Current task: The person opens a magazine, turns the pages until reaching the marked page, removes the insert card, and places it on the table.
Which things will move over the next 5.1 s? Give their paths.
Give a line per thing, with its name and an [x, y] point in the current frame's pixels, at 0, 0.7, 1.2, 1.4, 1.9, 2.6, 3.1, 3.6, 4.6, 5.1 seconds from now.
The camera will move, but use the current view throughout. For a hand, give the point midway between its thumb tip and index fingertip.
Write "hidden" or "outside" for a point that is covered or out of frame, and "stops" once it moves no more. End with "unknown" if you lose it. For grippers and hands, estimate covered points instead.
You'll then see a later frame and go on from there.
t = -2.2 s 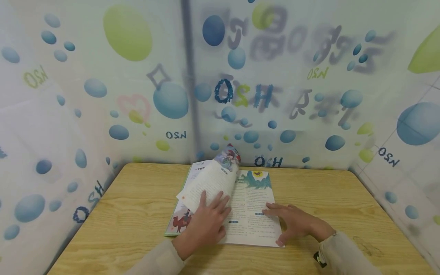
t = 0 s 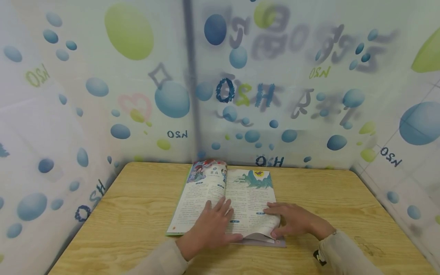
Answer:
left hand: [233, 222] [239, 216] [233, 224] [227, 224] [223, 221] [222, 215] [221, 215] [220, 215] [228, 218] [230, 222]
right hand: [263, 223] [268, 199] [270, 200] [266, 217] [266, 227] unknown

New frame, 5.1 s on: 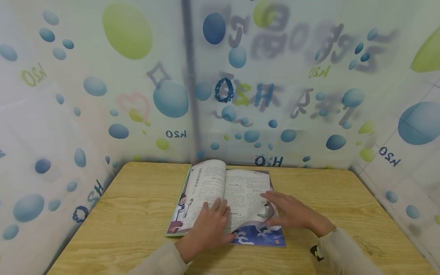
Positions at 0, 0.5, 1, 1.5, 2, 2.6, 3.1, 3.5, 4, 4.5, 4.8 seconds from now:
left hand: [229, 222] [233, 215] [233, 212] [229, 218] [226, 219] [222, 219] [222, 218] [222, 217] [223, 217] [230, 225] [230, 221]
right hand: [260, 209] [265, 193] [265, 202] [266, 228] [267, 228] [266, 228] [266, 228] [265, 227] [264, 224] [260, 211] [261, 207]

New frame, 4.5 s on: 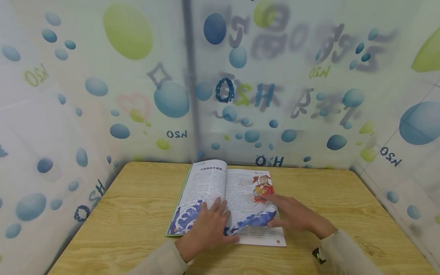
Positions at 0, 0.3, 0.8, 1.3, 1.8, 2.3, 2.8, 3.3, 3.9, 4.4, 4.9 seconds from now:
left hand: [230, 225] [230, 221] [236, 211] [233, 216] [224, 218] stops
right hand: [260, 211] [261, 207] [269, 194] [264, 209] [264, 221] [263, 221] [262, 216] [246, 193] [240, 195] [239, 195] [244, 196]

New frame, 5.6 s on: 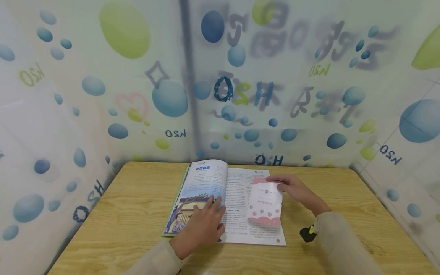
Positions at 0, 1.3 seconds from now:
pink and white insert card: [265, 202] [304, 210]
right hand: [269, 183] [302, 188]

